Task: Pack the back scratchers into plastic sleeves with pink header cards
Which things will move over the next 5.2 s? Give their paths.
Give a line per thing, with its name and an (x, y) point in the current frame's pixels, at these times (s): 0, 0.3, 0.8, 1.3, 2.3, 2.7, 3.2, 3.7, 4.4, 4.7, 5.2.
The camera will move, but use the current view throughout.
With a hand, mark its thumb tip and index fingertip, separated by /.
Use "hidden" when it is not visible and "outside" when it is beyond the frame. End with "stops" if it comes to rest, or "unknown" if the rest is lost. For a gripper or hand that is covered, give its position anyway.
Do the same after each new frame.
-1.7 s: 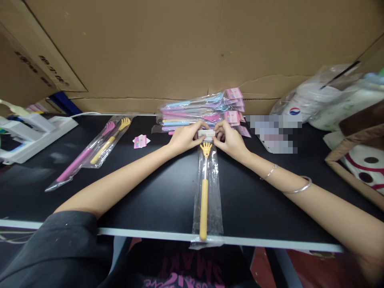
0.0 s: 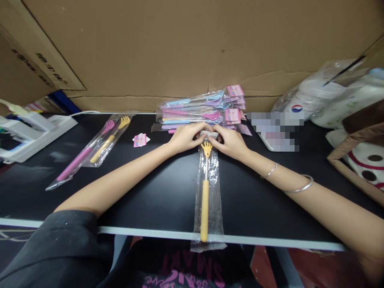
right hand: (209, 138)/(210, 136) (210, 138)/(211, 136) (214, 139)/(210, 136) (218, 134)/(214, 128) (214, 137)/(211, 131) (211, 137)/(210, 132) (213, 138)/(211, 132) (214, 135)/(211, 133) (215, 135)/(209, 132) (216, 133)/(209, 132) (218, 135)/(209, 132)

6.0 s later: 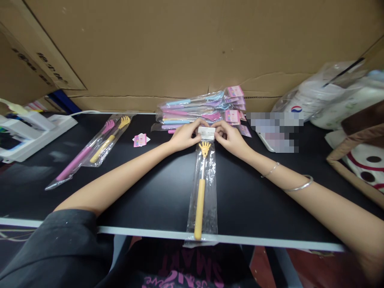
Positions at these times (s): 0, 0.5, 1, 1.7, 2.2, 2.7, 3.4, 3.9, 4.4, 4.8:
left hand: (199, 136)/(207, 129) (203, 135)/(207, 129) (205, 136)/(204, 132) (207, 137)/(203, 135) (207, 137)/(203, 136) (205, 137)/(204, 135) (206, 132)/(204, 135) (205, 133)/(205, 135) (204, 137)/(204, 135) (203, 138)/(204, 136)

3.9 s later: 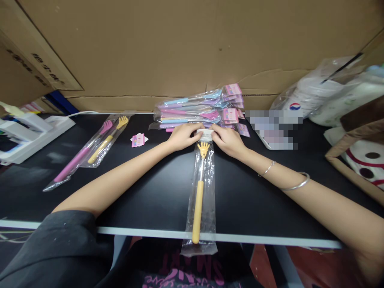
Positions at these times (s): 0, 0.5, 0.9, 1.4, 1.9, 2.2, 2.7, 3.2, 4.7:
yellow back scratcher in plastic sleeve with header card: (200, 190) (200, 190) (200, 190) (201, 186) (201, 186) (204, 188) (207, 187) (213, 187) (205, 187)
left hand: (203, 132)/(203, 134) (202, 136)/(203, 134) (201, 137)/(202, 134) (201, 135)/(204, 129) (200, 134)/(204, 122) (202, 129)/(205, 120) (206, 132)/(211, 124) (204, 131)/(208, 126) (200, 126)/(203, 125)
right hand: (212, 133)/(208, 135) (210, 138)/(209, 136) (209, 139)/(209, 137) (211, 136)/(209, 128) (212, 136)/(210, 130) (210, 134)/(209, 132) (213, 123)/(212, 131) (209, 126)/(218, 133) (207, 132)/(216, 138)

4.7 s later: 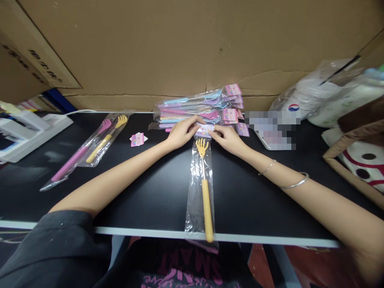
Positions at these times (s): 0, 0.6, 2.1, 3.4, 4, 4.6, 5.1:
yellow back scratcher in plastic sleeve with header card: (205, 186) (203, 185) (213, 182) (200, 138) (190, 117) (191, 118) (190, 121)
left hand: (200, 126)/(203, 125) (197, 127)/(203, 124) (205, 131)/(208, 118) (200, 141)/(194, 141) (181, 117)/(181, 114) (181, 119)/(184, 115) (182, 116)/(184, 114)
right hand: (207, 132)/(215, 138) (209, 130)/(216, 137) (216, 119)/(220, 129) (239, 105)/(240, 118) (222, 117)/(229, 126) (236, 110)/(237, 118) (203, 150)/(207, 152)

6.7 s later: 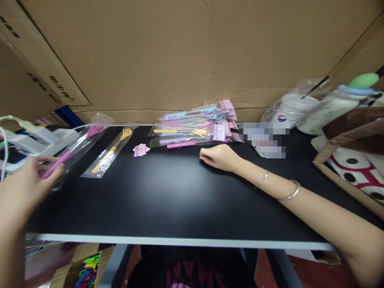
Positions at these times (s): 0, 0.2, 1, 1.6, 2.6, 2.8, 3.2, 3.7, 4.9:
pink back scratcher in plastic sleeve: (72, 152) (99, 141) (176, 175) (180, 174) (206, 207) (203, 211) (203, 207) (204, 205) (200, 188)
left hand: (69, 167)/(60, 158) (89, 157)/(82, 152) (164, 193)/(167, 178) (164, 191)/(169, 183) (203, 265)/(217, 238) (190, 178)/(198, 174) (195, 151)/(196, 145) (196, 150)/(194, 148) (199, 130)/(200, 128)
right hand: (201, 156)/(203, 159) (202, 156)/(204, 159) (203, 152)/(205, 155) (202, 150)/(192, 147) (199, 161)/(197, 163) (197, 163)/(196, 165) (199, 160)/(196, 163) (199, 160)/(195, 162) (203, 153)/(192, 153)

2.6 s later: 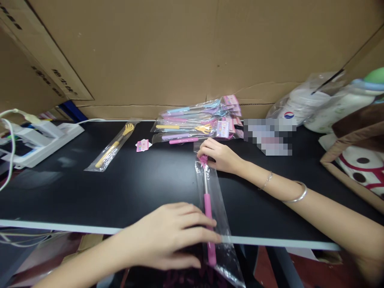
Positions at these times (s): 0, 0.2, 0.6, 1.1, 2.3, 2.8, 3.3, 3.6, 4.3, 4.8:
pink back scratcher in plastic sleeve: (208, 203) (206, 208) (206, 205) (210, 204) (208, 187) (191, 185) (205, 190) (206, 190) (207, 193) (206, 193)
left hand: (204, 260)/(219, 235) (192, 174)/(200, 171) (198, 148)/(199, 142) (199, 146)/(197, 145) (202, 126)/(203, 125) (204, 125)/(207, 125) (203, 125)/(205, 123) (204, 125)/(206, 123) (211, 131)/(213, 126) (205, 128)/(208, 121)
right hand: (202, 157)/(199, 160) (199, 160)/(199, 161) (201, 157)/(199, 159) (202, 156)/(198, 159) (206, 150)/(195, 149) (202, 152)/(195, 151) (217, 142)/(204, 140) (214, 136)/(206, 133) (213, 136)/(210, 135) (211, 139)/(205, 135)

